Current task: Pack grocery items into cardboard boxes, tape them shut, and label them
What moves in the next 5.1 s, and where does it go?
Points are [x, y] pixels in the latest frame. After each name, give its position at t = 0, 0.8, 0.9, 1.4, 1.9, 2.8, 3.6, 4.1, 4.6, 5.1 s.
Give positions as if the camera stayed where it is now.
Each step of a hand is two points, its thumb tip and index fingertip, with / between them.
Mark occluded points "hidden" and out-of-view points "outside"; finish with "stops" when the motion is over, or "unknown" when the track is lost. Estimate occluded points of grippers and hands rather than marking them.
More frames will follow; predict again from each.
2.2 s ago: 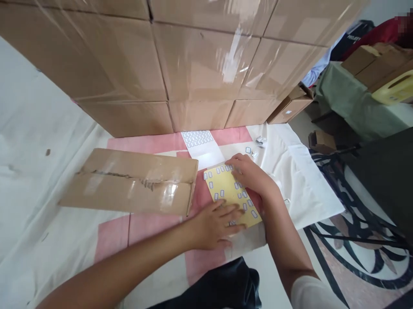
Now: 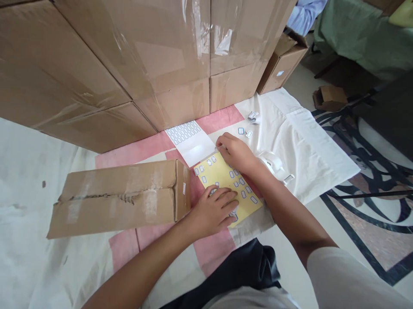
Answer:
small white label sticker: [217, 147] [218, 145] [218, 146] [218, 144] [215, 149] [216, 144] [216, 142] [213, 151] [214, 152] [214, 155]
left hand: [236, 216]/[237, 204] [236, 217]/[237, 205] [236, 217]/[237, 205] [236, 216]/[238, 205] [236, 216]/[237, 206] [229, 211]/[238, 203] [227, 186]/[227, 179] [214, 158]/[214, 157] stops
right hand: [223, 147]/[217, 150] [220, 146]/[216, 147] [219, 147]/[216, 147] [220, 145]/[218, 146] [220, 153]/[213, 150] [219, 146]/[215, 146] [219, 145]/[216, 142] [212, 148]/[212, 144] [215, 149]/[215, 143] [219, 153]/[213, 148]

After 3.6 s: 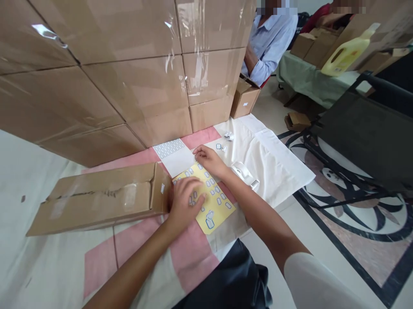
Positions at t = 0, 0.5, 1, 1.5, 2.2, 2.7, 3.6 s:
small white label sticker: [194, 154] [190, 161] [191, 162] [190, 164] [194, 168] [196, 167] [190, 168]
left hand: [202, 191]/[202, 184] [192, 168]/[192, 167] [191, 167]/[191, 167] [190, 167]/[191, 168] [193, 169]/[194, 170] [194, 170]/[195, 172] [200, 178]/[197, 186]
right hand: [196, 157]/[194, 155] [189, 158]/[189, 155] [191, 158]/[191, 154] [194, 162]/[189, 158] [197, 166]/[198, 169] [198, 165]/[200, 169] [184, 163]/[189, 166]

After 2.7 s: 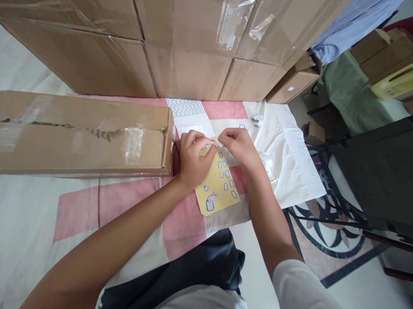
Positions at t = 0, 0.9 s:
left hand: [213, 144]/[215, 147] [216, 156]/[211, 164]
right hand: [220, 140]/[222, 145] [210, 130]/[213, 137]

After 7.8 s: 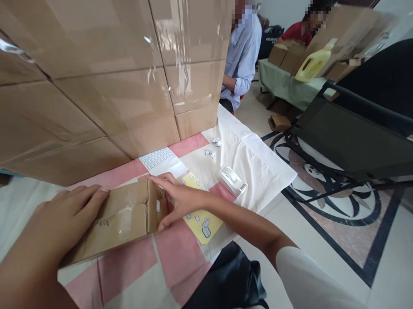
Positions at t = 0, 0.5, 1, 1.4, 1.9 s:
taped brown cardboard box: [116, 219] [206, 138] [239, 113] hidden hidden
left hand: [102, 198]/[102, 195] [34, 189]/[37, 182] [120, 181]/[121, 184] [125, 180]/[125, 185] outside
right hand: [158, 236]/[144, 178] [233, 187]/[253, 143] [240, 129]/[258, 110] [220, 133]/[230, 114] [40, 204]/[30, 189]

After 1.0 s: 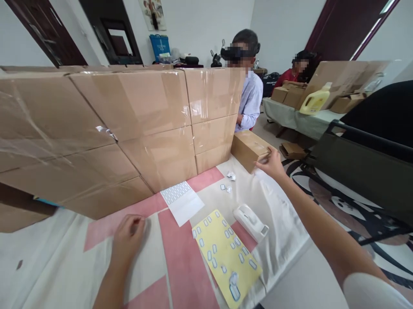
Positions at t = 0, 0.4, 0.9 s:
left hand: [144, 218]/[143, 220] [148, 216]/[147, 222] outside
right hand: [253, 165]/[268, 147] [234, 168]/[242, 151] [81, 242]/[76, 226]

